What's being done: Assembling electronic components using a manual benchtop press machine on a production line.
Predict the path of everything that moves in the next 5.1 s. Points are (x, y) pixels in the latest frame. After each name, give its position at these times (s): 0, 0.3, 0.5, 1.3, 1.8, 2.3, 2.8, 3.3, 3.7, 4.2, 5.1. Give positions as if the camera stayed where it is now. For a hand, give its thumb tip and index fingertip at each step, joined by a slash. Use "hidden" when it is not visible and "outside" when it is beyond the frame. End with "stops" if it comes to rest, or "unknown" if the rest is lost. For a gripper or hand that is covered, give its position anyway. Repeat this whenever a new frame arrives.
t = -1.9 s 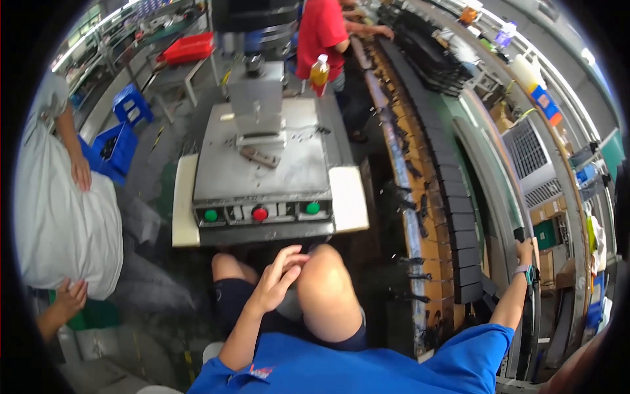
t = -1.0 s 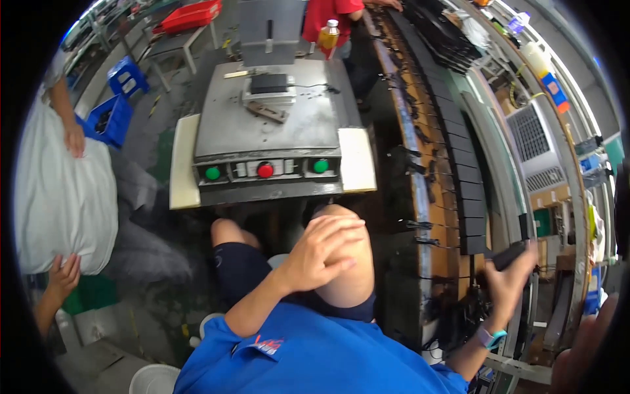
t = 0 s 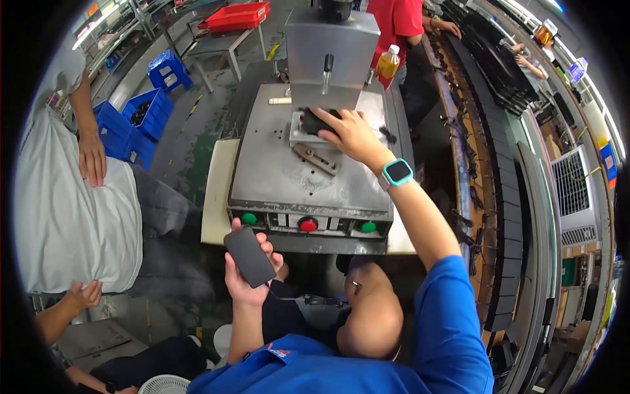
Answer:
black power adapter: (249, 256) (249, 244) (245, 236) (552, 292) (551, 311) hidden hidden hidden hidden hidden hidden
black power adapter: (319, 120) (320, 125) (328, 128) (328, 128) (328, 128) (328, 128) (316, 124) (257, 249) (270, 234) (563, 217) hidden
black power adapter: (499, 321) (499, 321) (499, 321) (499, 321) (502, 317) (575, 282) (421, 123) (320, 125) (325, 131) stops
black power adapter: hidden hidden hidden (505, 306) (505, 306) (505, 306) (505, 306) (505, 306) (505, 306) (505, 306) (596, 266)
left hand: (231, 255)/(244, 212) (256, 240)/(245, 219) (264, 235)/(246, 212) (381, 329)/(389, 305) (378, 327)/(385, 303) (333, 246)/(336, 226) (303, 132)/(294, 94) (251, 240)/(248, 220) (277, 223)/(267, 195) (385, 341)/(401, 304) (302, 132)/(284, 103)
right hand: (324, 135)/(322, 106) (335, 164)/(332, 121) (359, 233)/(361, 186) (546, 290)/(553, 292) (478, 311)/(510, 308) (563, 278)/(583, 253) (412, 134)/(427, 116) (329, 149)/(318, 113) (339, 252)/(342, 193) (557, 233)/(567, 231) (575, 269)/(604, 242)

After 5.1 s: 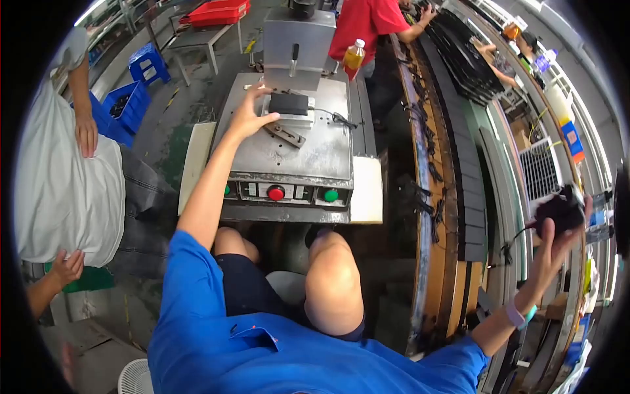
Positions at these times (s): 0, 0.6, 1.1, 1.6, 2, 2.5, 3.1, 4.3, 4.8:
black power adapter: (288, 103) (225, 218) (218, 193) (478, 138) hidden hidden hidden hidden hidden
black power adapter: (558, 213) (284, 102) (284, 107) (284, 107) (284, 107) (284, 107) (240, 172) (529, 199) hidden
black power adapter: (472, 253) (472, 253) (472, 253) (472, 253) (472, 253) (535, 247) (323, 102) (291, 112) (291, 112)
left hand: (270, 112)/(256, 86) (204, 206)/(220, 183) (232, 200)/(220, 179) (384, 233)/(390, 198) (363, 282)/(367, 258) (279, 153)/(274, 138) (219, 168)/(232, 137) (357, 279)/(364, 254) (356, 279)/(367, 261)
right hand: (536, 219)/(564, 194) (294, 113)/(291, 87) (327, 206)/(323, 159) (472, 157)/(483, 147) (504, 252)/(516, 258) (520, 249)/(549, 236) (328, 113)/(335, 93) (523, 209)/(535, 205) (462, 226)/(486, 231)

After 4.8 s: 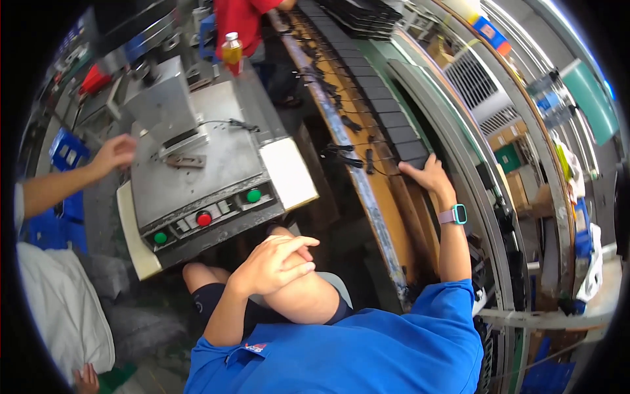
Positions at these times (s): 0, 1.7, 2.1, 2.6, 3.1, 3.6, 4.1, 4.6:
black power adapter: (416, 164) (182, 132) (182, 132) (182, 132) (182, 132) (159, 200) (162, 243) (245, 190)
black power adapter: (411, 150) (411, 150) (411, 150) (407, 148) (413, 66) (191, 119) (172, 141) (172, 141)
left hand: (310, 268)/(315, 245) (170, 233)/(171, 235) (269, 258)/(269, 247) (281, 278)/(278, 247) (170, 165)/(156, 155) (142, 207)/(148, 174) (173, 241)/(157, 230) (231, 220)/(201, 175)
right hand: (409, 165)/(438, 159) (252, 193)/(225, 160) (328, 143)/(334, 113) (395, 155)/(422, 145) (396, 81)/(425, 49) (216, 125)/(209, 98) (247, 190)/(223, 153) (237, 220)/(229, 178)

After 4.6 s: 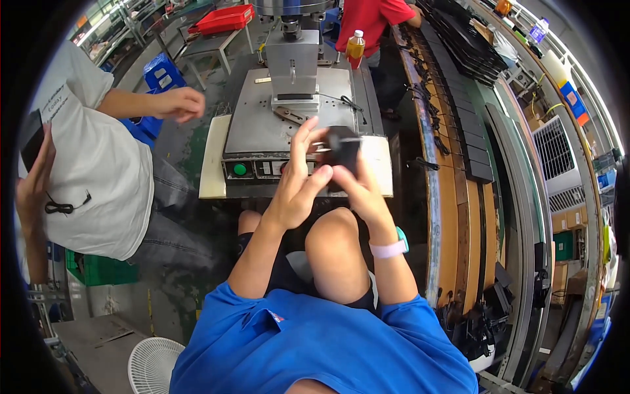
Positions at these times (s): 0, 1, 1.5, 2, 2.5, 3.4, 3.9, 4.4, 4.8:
black power adapter: (343, 151) (381, 215) (374, 227) (371, 223) (364, 221) (547, 214) (537, 248) (539, 255) hidden
left hand: (325, 165)/(313, 123) (352, 248)/(352, 244) (359, 269)/(354, 244) (372, 251)/(361, 232) (368, 256)/(358, 235) (361, 247)/(357, 236) (372, 250)/(367, 237) stops
right hand: (327, 171)/(330, 139) (414, 209)/(342, 184) (409, 228)/(332, 199) (408, 216)/(329, 199) (400, 213)/(323, 200) (543, 219)/(551, 218) (534, 255)/(542, 258) (534, 266)/(550, 276) (528, 288)/(545, 293)

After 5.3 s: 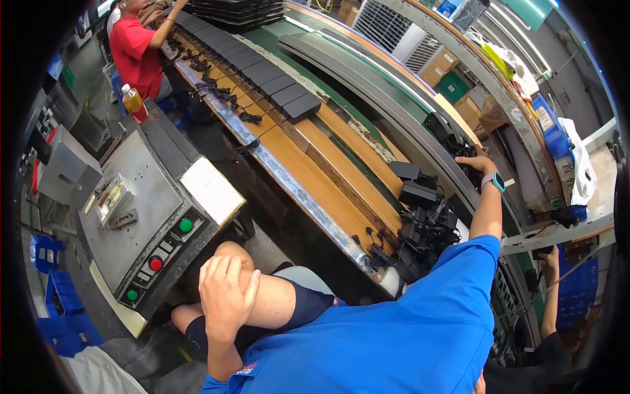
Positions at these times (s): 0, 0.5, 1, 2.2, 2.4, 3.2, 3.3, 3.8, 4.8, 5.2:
black power adapter: (301, 106) (301, 106) (301, 106) (295, 106) (318, 65) (104, 203) (102, 208) (107, 209) stops
black power adapter: (289, 95) (289, 95) (289, 95) (289, 95) (289, 95) (289, 95) (289, 95) (289, 95) (274, 85) (306, 51)
left hand: (254, 273)/(241, 267) (251, 271)/(240, 266) (252, 275)/(239, 268) (267, 273)/(251, 263) (267, 272)/(250, 265) (248, 275)/(244, 269) (243, 275)/(240, 269) (144, 286)/(147, 291) (185, 315)/(188, 315) (216, 311)/(216, 311)
right hand: (457, 163)/(473, 144) (477, 183)/(482, 158) (447, 152)/(459, 137) (292, 121)/(316, 97) (314, 81)/(329, 51) (118, 197)/(100, 184) (118, 205)/(99, 194) (197, 226)/(159, 205) (267, 99)/(295, 81) (298, 68)/(322, 31)

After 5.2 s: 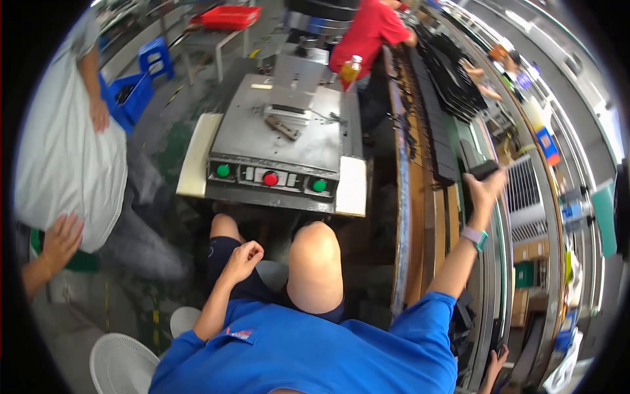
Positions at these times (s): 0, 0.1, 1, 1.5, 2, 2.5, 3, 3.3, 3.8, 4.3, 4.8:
black power adapter: (288, 109) (288, 109) (272, 105) (221, 189) (268, 161) (330, 228) (477, 171) (509, 261) (502, 284) hidden hidden
black power adapter: (482, 171) (510, 158) (338, 108) (283, 104) (287, 106) (287, 106) (287, 106) (287, 106) hidden hidden hidden
black power adapter: hidden hidden hidden hidden hidden hidden hidden (452, 292) (458, 285) (438, 188) (322, 132)
left hand: (261, 252)/(260, 253) (261, 250)/(259, 250) (260, 112)/(255, 88) (225, 186)/(217, 171) (255, 158)/(249, 136) (332, 239)/(331, 187) (344, 242)/(347, 212) (339, 247)/(342, 232) (346, 252)/(348, 237) (397, 238)/(405, 202) (303, 178)/(302, 167)
right hand: (469, 175)/(498, 167) (491, 158)/(523, 151) (338, 119)/(345, 105) (302, 136)/(295, 107) (273, 186)/(282, 151) (358, 231)/(304, 220) (476, 178)/(473, 174) (507, 267)/(517, 263) (430, 303)/(463, 289) (451, 227)/(486, 198) (322, 153)/(331, 124)

